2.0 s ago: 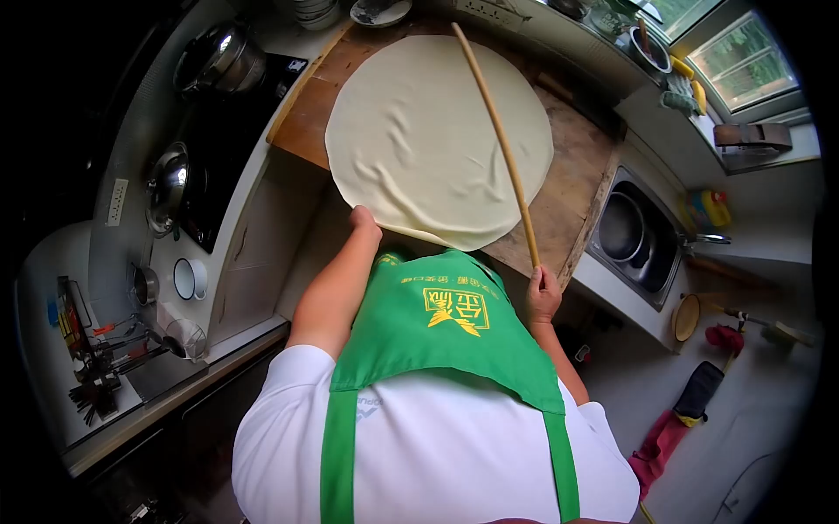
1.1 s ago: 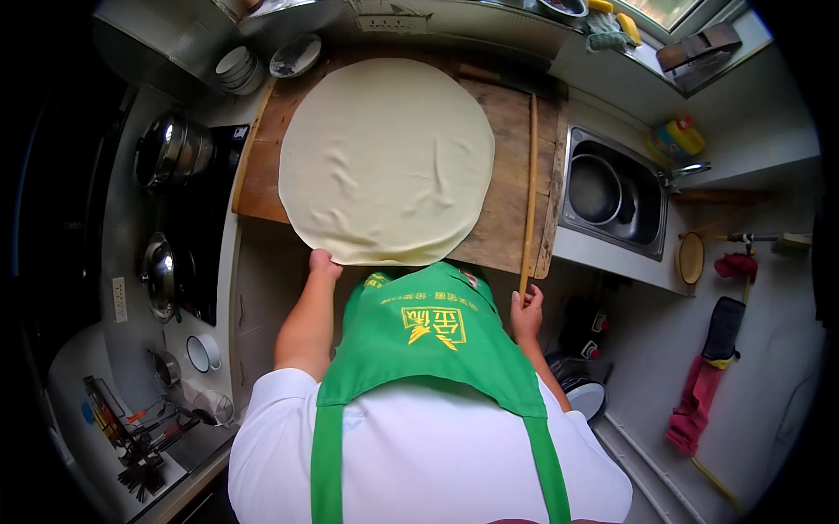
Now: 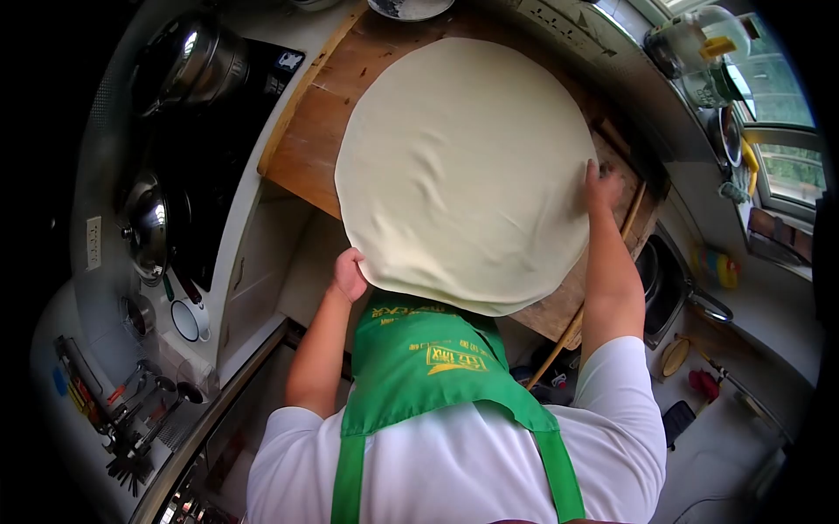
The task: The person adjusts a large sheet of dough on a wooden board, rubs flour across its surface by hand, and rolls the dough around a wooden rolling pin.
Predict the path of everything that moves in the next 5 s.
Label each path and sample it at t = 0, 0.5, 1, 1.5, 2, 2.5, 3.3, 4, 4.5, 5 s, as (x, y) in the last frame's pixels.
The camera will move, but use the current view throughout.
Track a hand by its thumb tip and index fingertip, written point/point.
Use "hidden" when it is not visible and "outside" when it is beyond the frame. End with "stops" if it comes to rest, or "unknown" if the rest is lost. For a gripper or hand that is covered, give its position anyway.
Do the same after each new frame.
large round dough sheet: (465, 174) (468, 168) (444, 150) (463, 147) (476, 152) (476, 143) (477, 132) (458, 147) (466, 158) (466, 165)
left hand: (365, 253)/(378, 239) (345, 225)/(353, 222) (310, 161)/(319, 159) (355, 66)/(358, 74) (376, 78)/(361, 80) (376, 43)/(367, 49) (393, 90)/(394, 62) (338, 142)/(322, 132) (310, 140)/(313, 143) (411, 194)/(421, 164)
right hand: (596, 167)/(610, 175) (594, 158)/(604, 175) (553, 114)/(569, 119) (581, 225)/(572, 237) (595, 215)/(593, 231) (613, 183)/(611, 195) (458, 93)/(494, 74) (443, 191)/(471, 166) (383, 173)/(400, 143) (465, 252)/(473, 228)

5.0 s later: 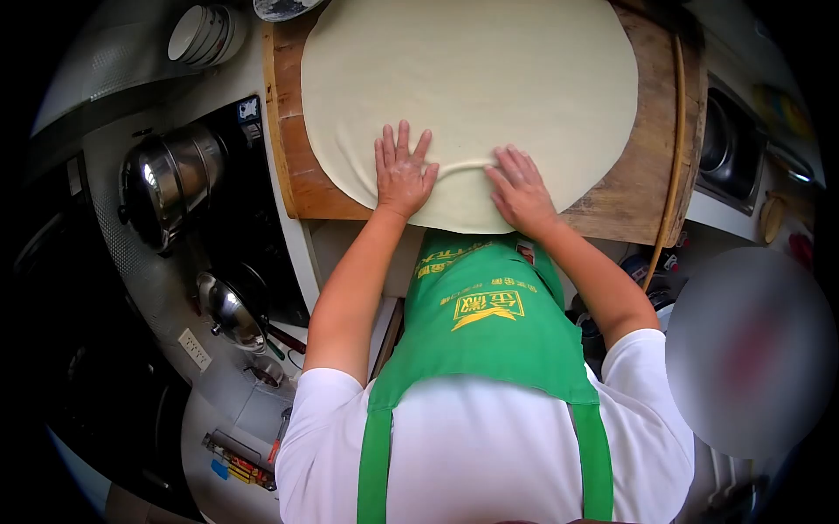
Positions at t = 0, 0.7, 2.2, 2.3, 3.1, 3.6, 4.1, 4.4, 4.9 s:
metal bowl of flour: (286, 7) (286, 7) (286, 7) (286, 7) (286, 7) outside outside stops
left hand: (429, 164)/(421, 130) (465, 174)/(491, 150) (324, 168)/(306, 149) (336, 151)/(317, 130) (343, 63)/(317, 39) (275, 13)/(278, 19) (269, 30)/(282, 26) (263, 31)/(275, 26) (260, 56)/(271, 55)
right hand: (514, 196)/(508, 169) (540, 194)/(546, 196) (337, 186)/(328, 147) (347, 180)/(338, 143) (361, 57)/(370, 17) outside outside/(311, 0) (297, 7)/(295, 5) outside

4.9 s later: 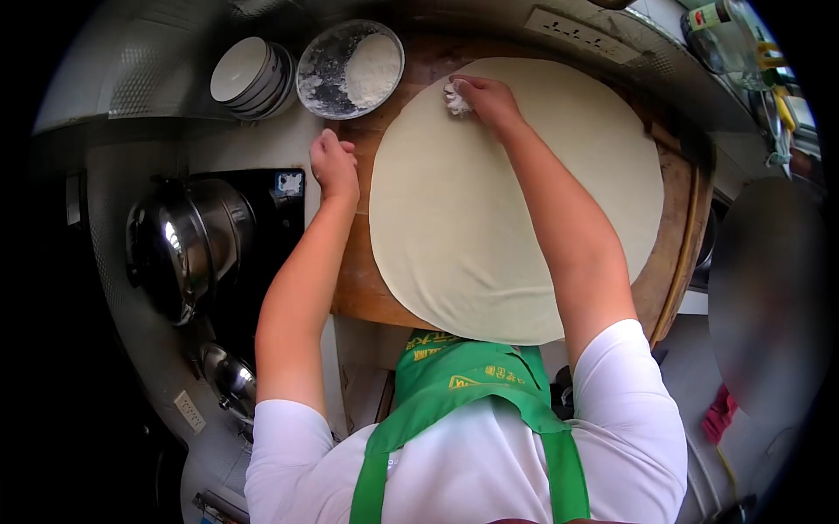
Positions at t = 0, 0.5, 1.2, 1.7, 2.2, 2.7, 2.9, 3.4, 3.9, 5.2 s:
left hand: (329, 132)/(337, 133) (515, 127)/(498, 86) (580, 157)/(591, 128) (377, 213)/(364, 182) (478, 257)/(474, 216) (543, 276)/(553, 237) (509, 294)/(525, 266) (489, 317)/(502, 278) (464, 182)/(450, 145) (499, 92)/(481, 61)
right hand: (455, 84)/(449, 81) (612, 114)/(608, 104) (641, 233)/(644, 223) (425, 194)/(413, 179) (580, 240)/(580, 222) (579, 263)/(579, 246) (569, 264)/(570, 248) (522, 310)/(516, 295) (513, 281)/(531, 249) (524, 86)/(540, 62)

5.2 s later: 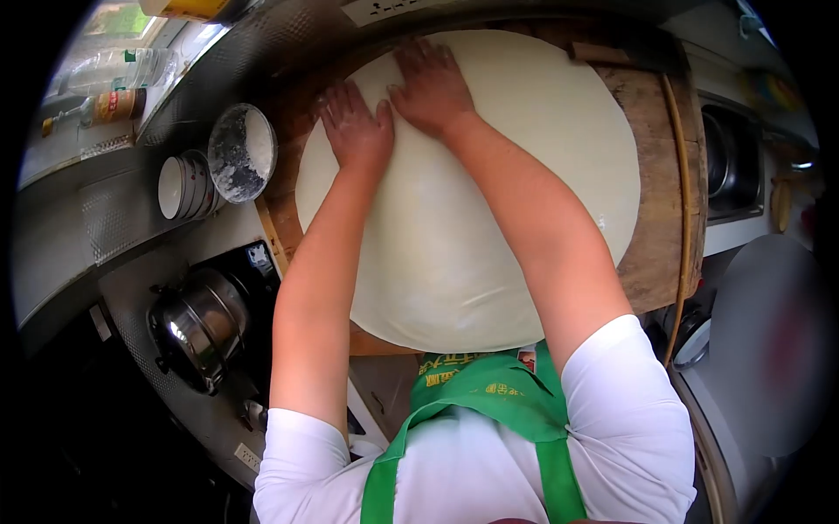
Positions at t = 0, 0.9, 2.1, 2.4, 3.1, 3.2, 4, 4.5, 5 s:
left hand: (375, 103)/(344, 82) (376, 219)/(360, 185) (481, 280)/(486, 240) (404, 183)/(395, 147) (351, 85)/(328, 93) (350, 74)/(326, 87) (360, 74)/(346, 85) (311, 133)/(306, 148) (303, 235)/(308, 246)
right hand: (394, 84)/(401, 48) (480, 175)/(513, 135) (570, 235)/(597, 202) (469, 151)/(499, 115) (581, 280)/(613, 268) (589, 278)/(617, 270) (590, 288)/(593, 284) (614, 240)/(607, 232) (619, 143)/(611, 138)

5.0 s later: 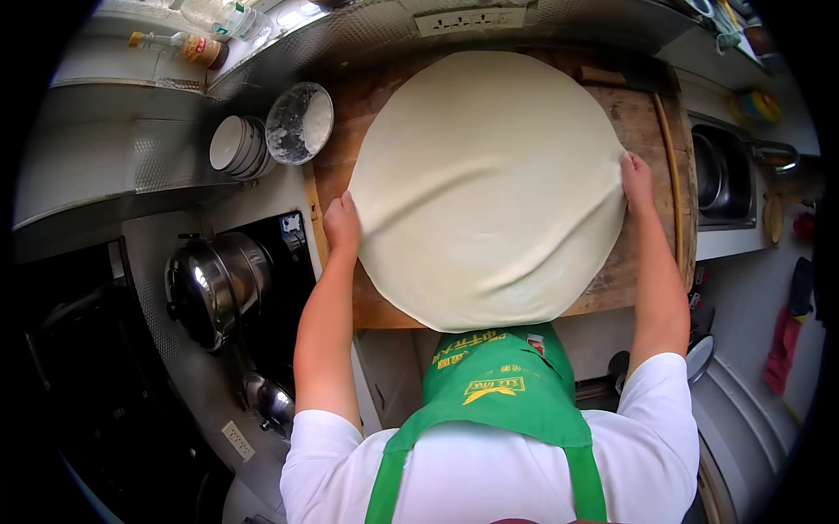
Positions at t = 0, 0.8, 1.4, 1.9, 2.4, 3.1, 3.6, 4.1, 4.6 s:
large round dough sheet: (485, 190) (469, 190) (489, 180) (490, 183) (484, 186) (494, 178) (494, 178) (494, 178) (507, 181)
left hand: (346, 199)/(347, 212) (329, 181)/(331, 199) (387, 268)/(400, 275) (345, 200)/(351, 216) (375, 276)/(384, 285) (388, 253)/(361, 239) (418, 242)/(388, 219) (491, 275)/(496, 240) (493, 243)/(471, 211)
right hand: (619, 148)/(612, 146) (582, 233)/(588, 223) (605, 111)/(601, 107) (630, 179)/(626, 174) (616, 130)/(619, 130) (571, 185)/(593, 154) (409, 169)/(407, 134) (528, 245)/(558, 215) (593, 235)/(607, 204)

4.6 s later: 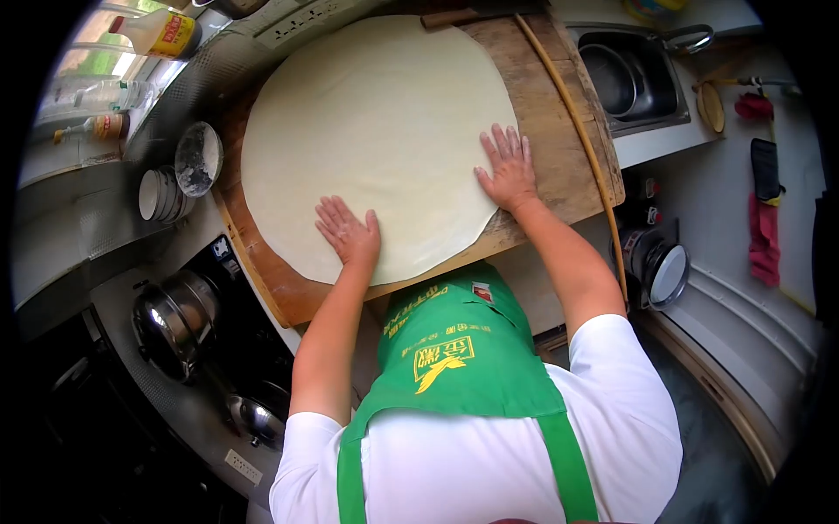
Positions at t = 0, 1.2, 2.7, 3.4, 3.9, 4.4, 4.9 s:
large round dough sheet: (378, 148) (366, 181) (359, 184) (360, 183) (358, 180) (358, 185) (362, 176)
long wooden rolling pin: (593, 151) (402, 272) (392, 258) (397, 259) (396, 259) (394, 263) (385, 228)
left hand: (380, 209)/(349, 186) (362, 282)/(355, 260) (378, 263)/(370, 260) (407, 286)/(400, 258) (392, 278)/(397, 256) (381, 282)/(384, 262) (381, 217)/(349, 192)
right hand: (477, 171)/(482, 136) (418, 266)/(413, 258) (412, 223)/(417, 221) (414, 280)/(403, 254) (418, 269)/(403, 252) (418, 265)/(405, 254) (390, 200)/(394, 162)

